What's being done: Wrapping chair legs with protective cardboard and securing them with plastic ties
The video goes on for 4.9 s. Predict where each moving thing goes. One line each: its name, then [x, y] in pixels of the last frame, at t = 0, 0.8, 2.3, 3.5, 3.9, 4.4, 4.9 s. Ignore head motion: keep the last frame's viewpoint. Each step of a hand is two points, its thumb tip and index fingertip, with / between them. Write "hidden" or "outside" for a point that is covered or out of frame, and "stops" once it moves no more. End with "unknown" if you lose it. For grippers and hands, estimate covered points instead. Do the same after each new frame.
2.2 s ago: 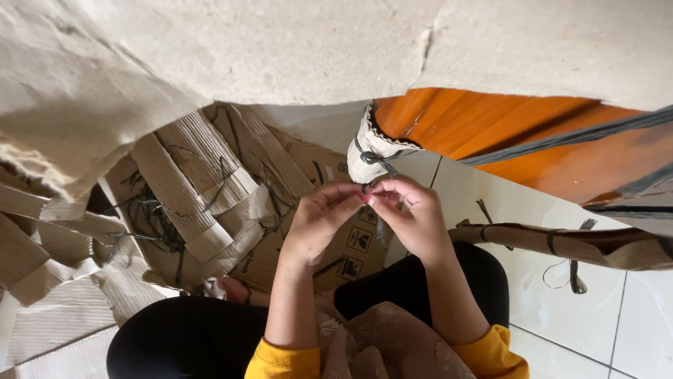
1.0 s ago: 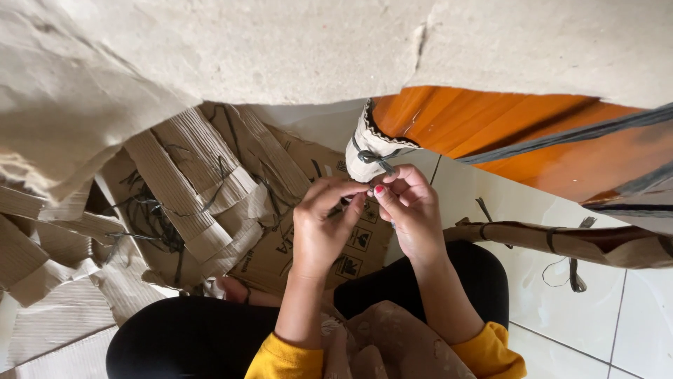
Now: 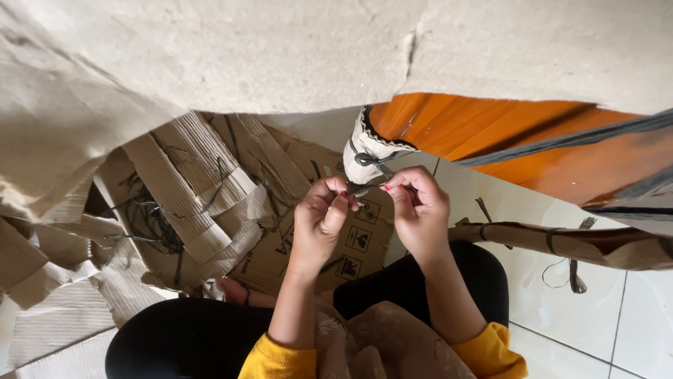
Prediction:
dark plastic tie: [365, 188] [349, 190] stops
dark plastic tie: hidden hidden hidden [400, 199] [385, 183] [381, 179] [364, 196]
left hand: [344, 197]/[347, 194] [289, 270]/[293, 250] [269, 301]/[271, 296] [319, 261]/[305, 253] [318, 215]/[313, 241] [351, 195]/[352, 177] [351, 196]/[344, 183]
right hand: [392, 182]/[391, 186] [378, 252]/[378, 245] [233, 246]/[227, 242] [393, 209]/[393, 204] [386, 191]/[388, 182] [385, 185]/[383, 184] [372, 184]/[365, 179]

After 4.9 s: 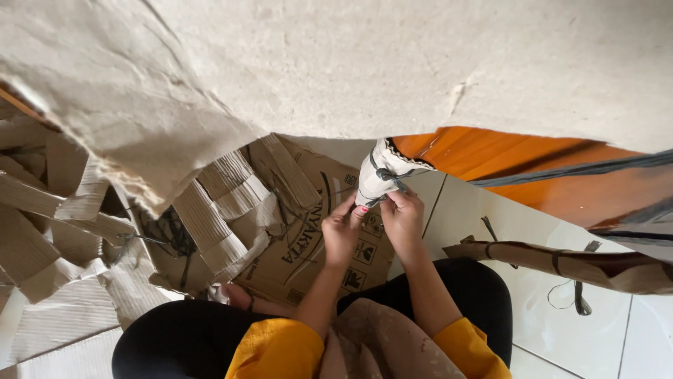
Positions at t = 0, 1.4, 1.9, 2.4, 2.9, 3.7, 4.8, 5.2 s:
dark plastic tie: [376, 204] [366, 225] [369, 219] [369, 223] [368, 223] [362, 209] [369, 222] [363, 216]
left hand: [364, 204]/[358, 191] [377, 232]/[377, 230] [369, 219]/[366, 210] [368, 214]/[367, 211] [368, 213]/[363, 211] [360, 219]/[364, 216] [356, 225]/[361, 228] [347, 214]/[354, 221]
right hand: [384, 193]/[379, 188] [363, 218]/[364, 220] [370, 224]/[372, 221] [370, 230]/[369, 225] [376, 238]/[369, 227] [362, 209]/[368, 207] [388, 205]/[384, 215] [386, 211]/[388, 221]

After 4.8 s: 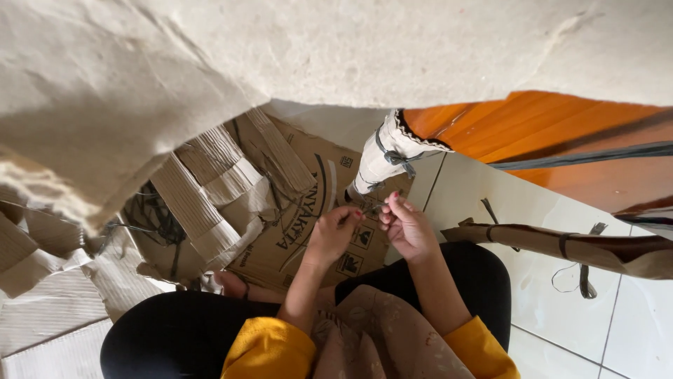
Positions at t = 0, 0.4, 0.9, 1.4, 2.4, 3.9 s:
dark plastic tie: [371, 210] [366, 204] [364, 202] [374, 204] [367, 202] [367, 196]
left hand: [357, 213]/[362, 216] [349, 202]/[357, 210] [356, 204]/[363, 212] [370, 210]/[375, 223] [357, 202]/[368, 210] [347, 194]/[354, 195]
right hand: [391, 192]/[386, 202] [389, 198]/[392, 209] [363, 204]/[372, 213] [382, 195]/[387, 205] [378, 206]/[377, 211] [379, 200]/[377, 210]

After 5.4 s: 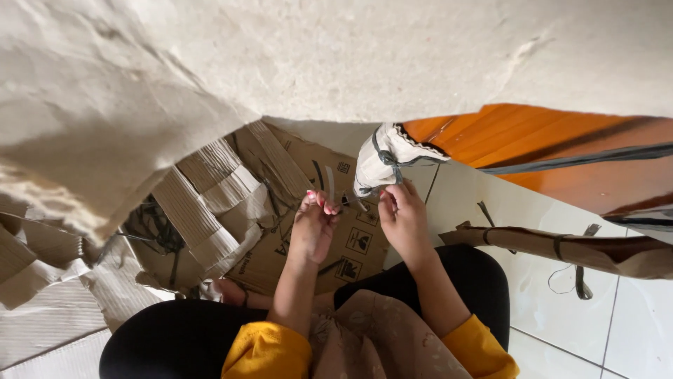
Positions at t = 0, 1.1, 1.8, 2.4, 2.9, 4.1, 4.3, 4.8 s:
dark plastic tie: [355, 200] [368, 195] [368, 201] [364, 201] [370, 211] [366, 206] [366, 203] [366, 200]
left hand: [306, 191]/[319, 203] [356, 192]/[368, 202] [362, 202]/[369, 202] [366, 206]/[369, 202] [369, 206]/[367, 199] [363, 213]/[366, 206] [362, 209]/[365, 208] [363, 205]/[362, 205]
right hand: [383, 195]/[383, 196] [391, 191]/[388, 197] [374, 197]/[377, 205] [371, 212]/[353, 200] [379, 215]/[375, 213] [370, 209]/[369, 205] stops

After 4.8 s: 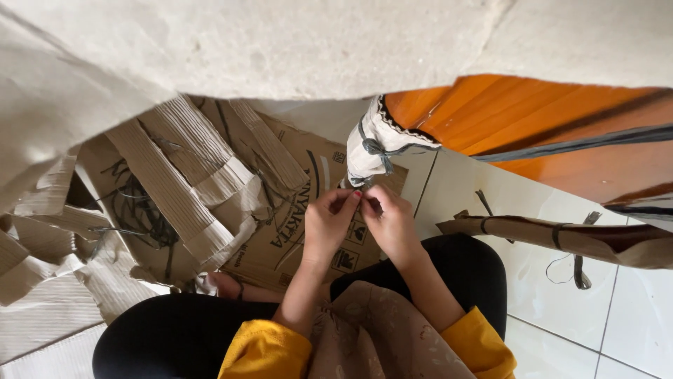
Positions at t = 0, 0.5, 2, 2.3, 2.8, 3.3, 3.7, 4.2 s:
dark plastic tie: [360, 189] [358, 188] [364, 186] [373, 178] stops
dark plastic tie: hidden hidden hidden hidden hidden hidden [159, 274] [184, 242]
left hand: [356, 196]/[355, 196] [353, 198]/[354, 196] [345, 190]/[348, 187] [341, 210]/[336, 192] [292, 297]/[280, 289] [309, 301]/[311, 302] [304, 303]/[310, 304] [278, 301]/[284, 300]
right hand: [363, 199]/[364, 198] [364, 199]/[363, 193] [386, 180]/[390, 188] [374, 190]/[390, 177] [333, 262]/[328, 253] [216, 263]/[212, 258] [171, 265]/[158, 267] [193, 238]/[175, 231]

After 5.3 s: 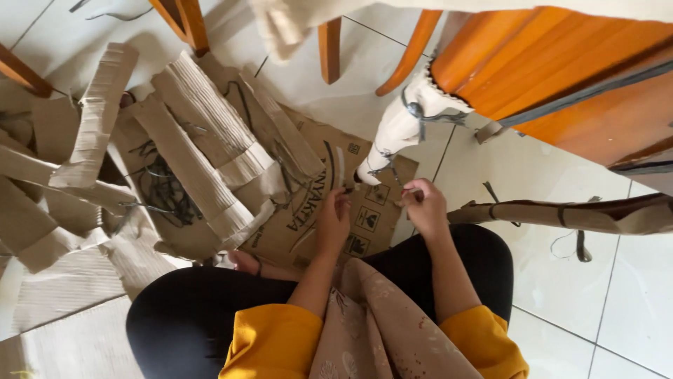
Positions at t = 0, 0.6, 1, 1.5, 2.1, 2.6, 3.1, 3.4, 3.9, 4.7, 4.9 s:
dark plastic tie: [397, 181] [397, 174] [368, 184] [334, 174] [341, 191] stops
left hand: [345, 204]/[341, 189] [366, 189]/[364, 185] [359, 185]/[346, 174] [353, 187]/[320, 163] [333, 193]/[325, 186] [346, 193]/[345, 194] [352, 191]/[346, 189] [341, 186]/[341, 188] [342, 193]/[342, 195] [335, 202]/[334, 195] [329, 200]/[332, 199]
right hand: [407, 196]/[404, 189] [401, 180]/[404, 173] [385, 176]/[386, 172] [350, 177]/[357, 159] [360, 189]/[363, 179] [354, 201]/[358, 198] [346, 200]/[351, 199] [348, 199]/[351, 194] [348, 192]/[354, 186] [354, 198]/[360, 192] [355, 197]/[358, 192]

